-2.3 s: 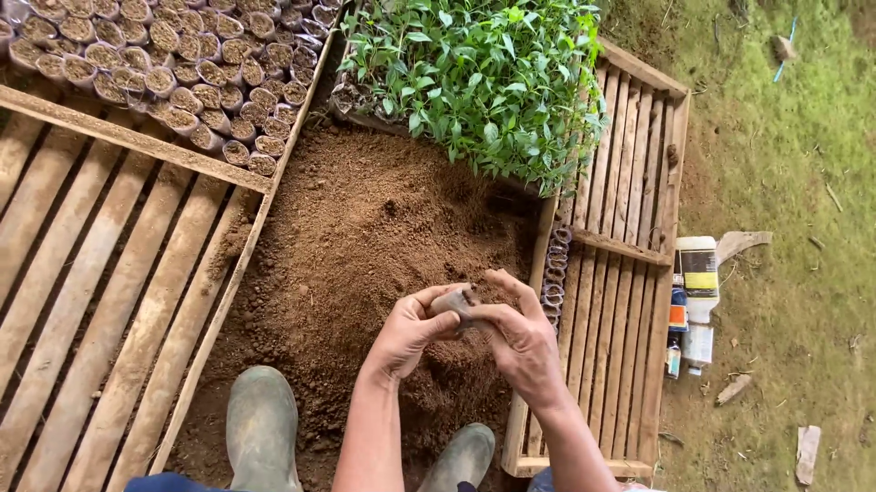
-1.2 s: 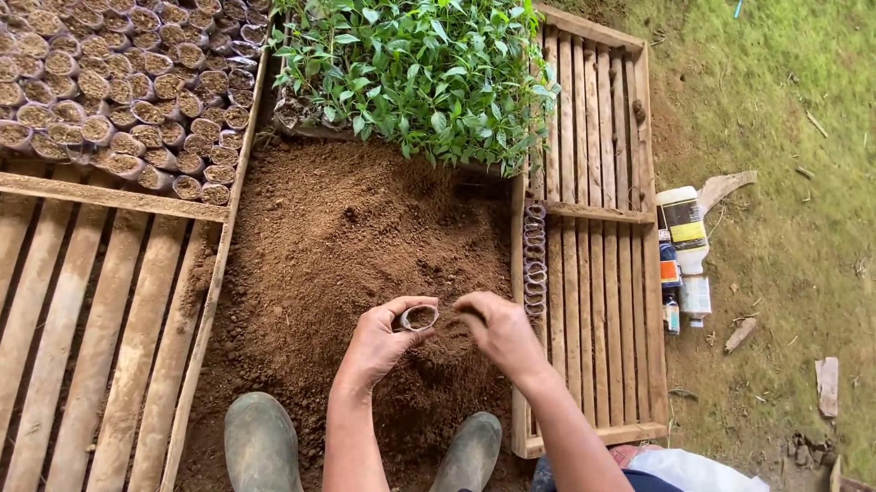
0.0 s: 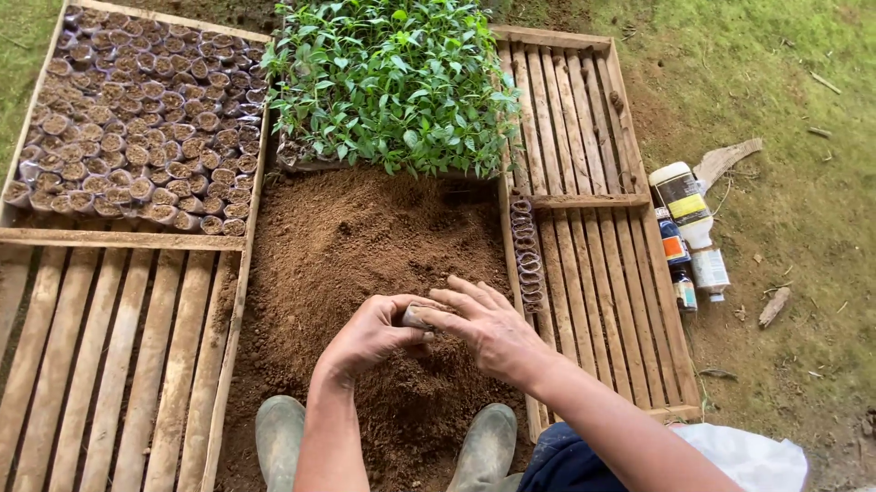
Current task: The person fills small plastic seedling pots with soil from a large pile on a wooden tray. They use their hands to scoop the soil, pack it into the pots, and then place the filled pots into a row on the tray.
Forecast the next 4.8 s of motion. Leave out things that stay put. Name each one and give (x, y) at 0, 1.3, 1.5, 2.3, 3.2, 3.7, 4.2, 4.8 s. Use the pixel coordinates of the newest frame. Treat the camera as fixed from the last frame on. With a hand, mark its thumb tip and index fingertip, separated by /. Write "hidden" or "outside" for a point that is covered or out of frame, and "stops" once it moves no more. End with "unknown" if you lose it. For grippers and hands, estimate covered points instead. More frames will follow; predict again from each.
soil-filled plastic seedling pot: (415, 317) (426, 317) (429, 320) (415, 318) (434, 322) (398, 304) (406, 308) (402, 319)
left hand: (437, 337)/(443, 308) (442, 338)/(444, 311) (445, 342)/(448, 315) (440, 339)/(446, 315) (437, 345)/(445, 308) (413, 319)/(409, 287) (420, 331)/(419, 297) (422, 336)/(427, 304)
right hand: (475, 325)/(415, 310) (460, 313)/(460, 308) (460, 323)/(437, 316) (467, 322)/(408, 307) (449, 307)/(434, 312) (441, 339)/(434, 327) (428, 293)/(413, 286) (455, 322)/(394, 312)

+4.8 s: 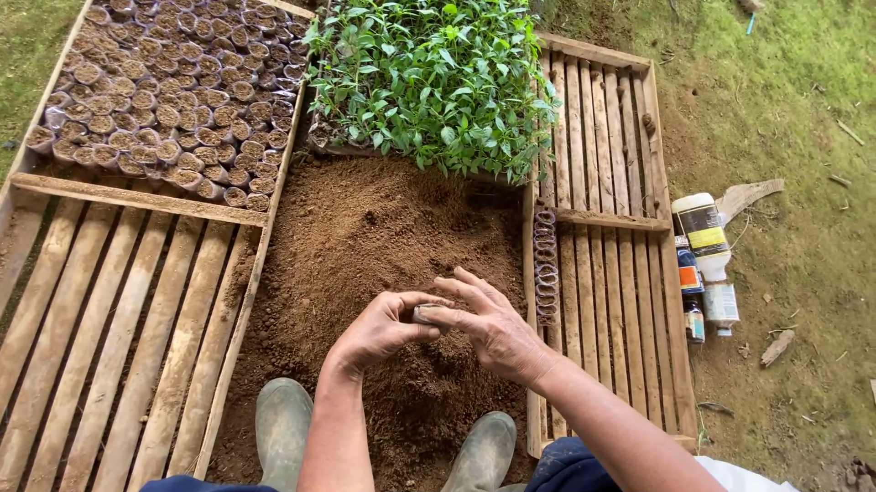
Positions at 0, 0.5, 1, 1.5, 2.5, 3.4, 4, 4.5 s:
soil-filled plastic seedling pot: (426, 316) (435, 311) (437, 309) (455, 303) (579, 315) (547, 333) stops
left hand: (445, 336)/(452, 304) (448, 338)/(452, 301) (449, 333)/(449, 281) (452, 323)/(450, 279) (457, 311)/(443, 262) (430, 304)/(415, 264) stops
right hand: (479, 325)/(421, 308) (494, 320)/(433, 296) (479, 316)/(442, 263) (461, 316)/(450, 262) (575, 327)/(579, 295) (551, 348)/(554, 313) (548, 345)/(565, 308) (550, 345)/(561, 310)

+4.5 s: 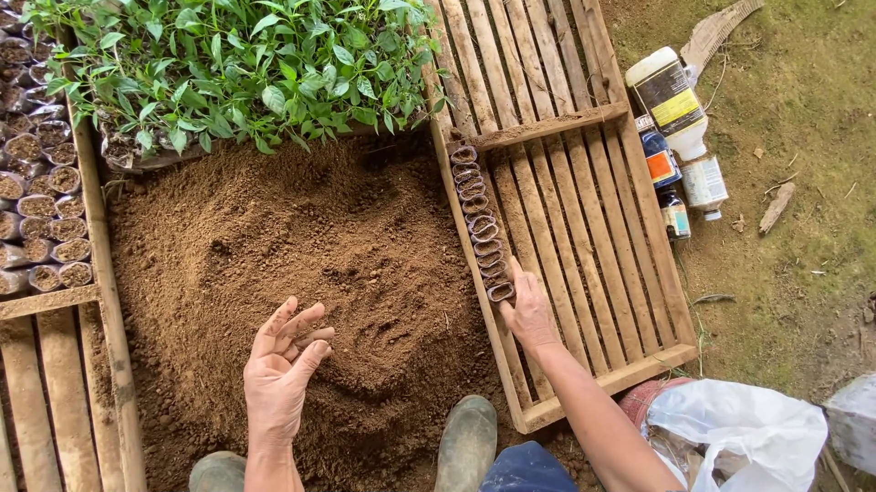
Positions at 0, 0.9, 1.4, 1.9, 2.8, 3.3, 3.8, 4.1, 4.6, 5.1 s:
small clear plastic seedling sleeve: hidden hidden hidden hidden hidden outside outside outside (330, 457) (339, 457)
left hand: (322, 345)/(292, 301) (314, 345)/(283, 302) (310, 352)/(293, 303) (324, 397)/(312, 346) (337, 419)/(327, 369) (337, 431)/(333, 386) outside/(391, 448) (343, 478)/(337, 454) (327, 461)/(311, 422) (320, 464)/(319, 445)
right hand: (512, 300)/(514, 258) (525, 294)/(526, 250) (548, 338)/(537, 327) outside/(667, 486) (734, 475)/(731, 475) outside outside outside (341, 482)/(328, 427) (356, 450)/(359, 435)

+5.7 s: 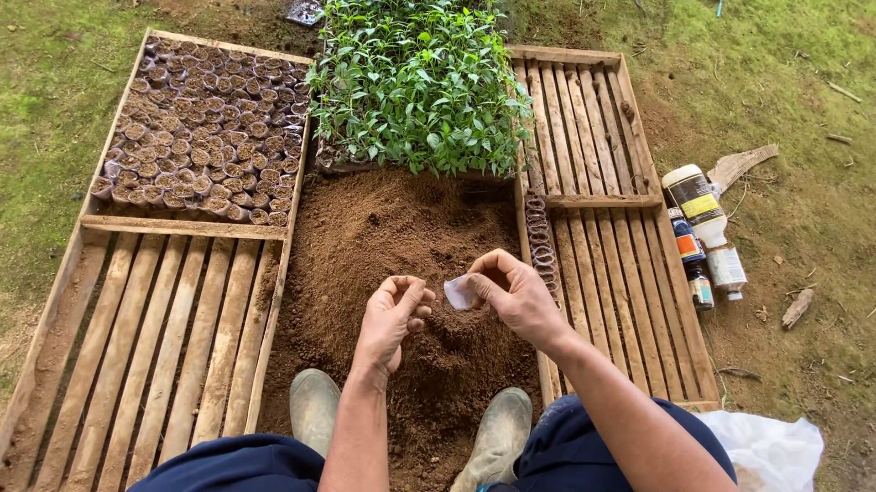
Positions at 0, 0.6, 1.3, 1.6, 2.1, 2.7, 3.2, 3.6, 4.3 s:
small clear plastic seedling sleeve: (461, 291) (462, 307) (866, 449) hidden hidden hidden hidden hidden hidden
left hand: (420, 281)/(421, 284) (427, 285)/(423, 283) (409, 300)/(404, 277) (410, 301)/(404, 282) (403, 304)/(394, 284) stops
right hand: (467, 276)/(469, 275) (466, 300)/(461, 298) outside/(870, 436) outside (719, 452)/(704, 442) outside outside outside/(707, 488) outside

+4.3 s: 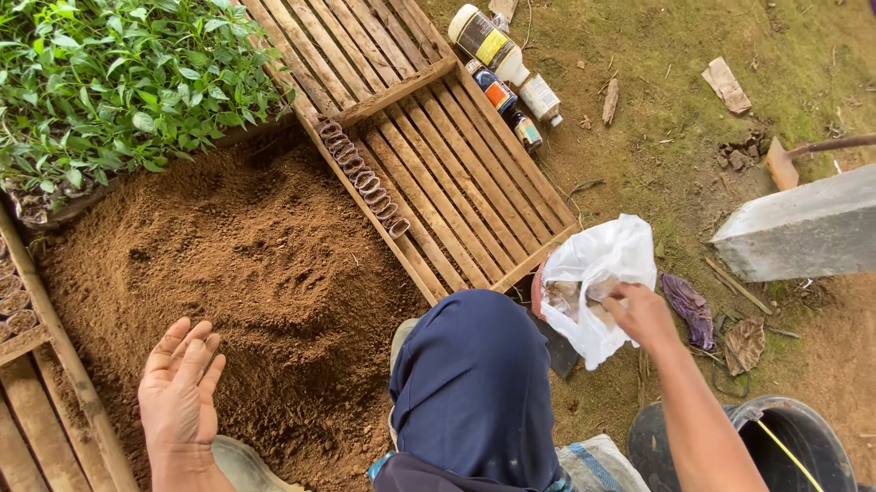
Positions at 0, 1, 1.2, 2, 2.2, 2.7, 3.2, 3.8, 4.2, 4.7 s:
small clear plastic seedling sleeve: (600, 292) (231, 304) (223, 304) (213, 296) (218, 291) (229, 294) (230, 301) (248, 323) (246, 341) (238, 301)
left hand: (197, 340)/(186, 322) (237, 313)/(230, 284) (234, 306)/(227, 301) (203, 312)/(214, 299) (209, 310)/(206, 288) (225, 304)/(196, 283) (216, 315)/(209, 299) (232, 338)/(220, 333) (244, 339)/(236, 339) (221, 316)/(232, 311)
right hand: (601, 302)/(608, 299) (224, 313)/(230, 312) (216, 303)/(221, 303) (222, 309)/(223, 299) (223, 314)/(228, 300) (216, 318)/(188, 306) (252, 287)/(256, 299) (253, 310)/(257, 317) (249, 311)/(253, 313) (243, 303)/(232, 304)

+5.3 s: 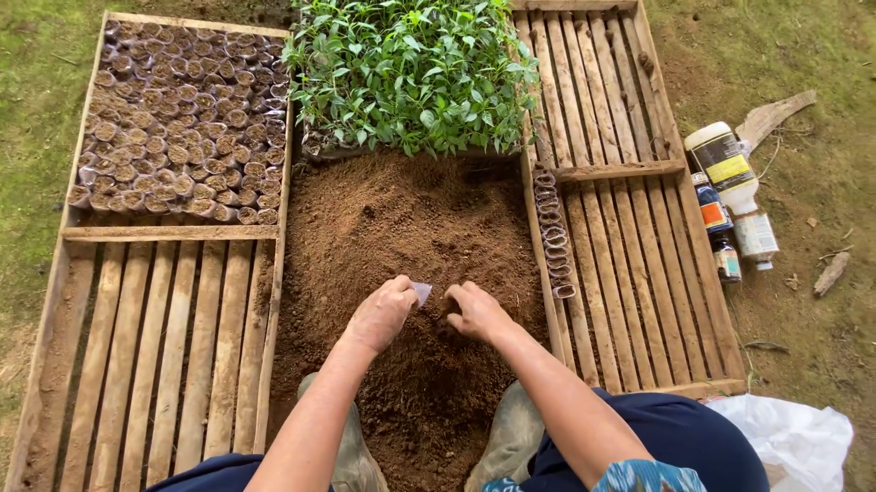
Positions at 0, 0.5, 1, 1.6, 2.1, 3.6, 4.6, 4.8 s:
right hand: (450, 319)/(448, 298) (446, 272)/(438, 268) (441, 286)/(418, 275) (464, 313)/(464, 309) (467, 280)/(474, 287) (432, 282)/(405, 287) (446, 291)/(443, 290) (439, 292)/(442, 279)

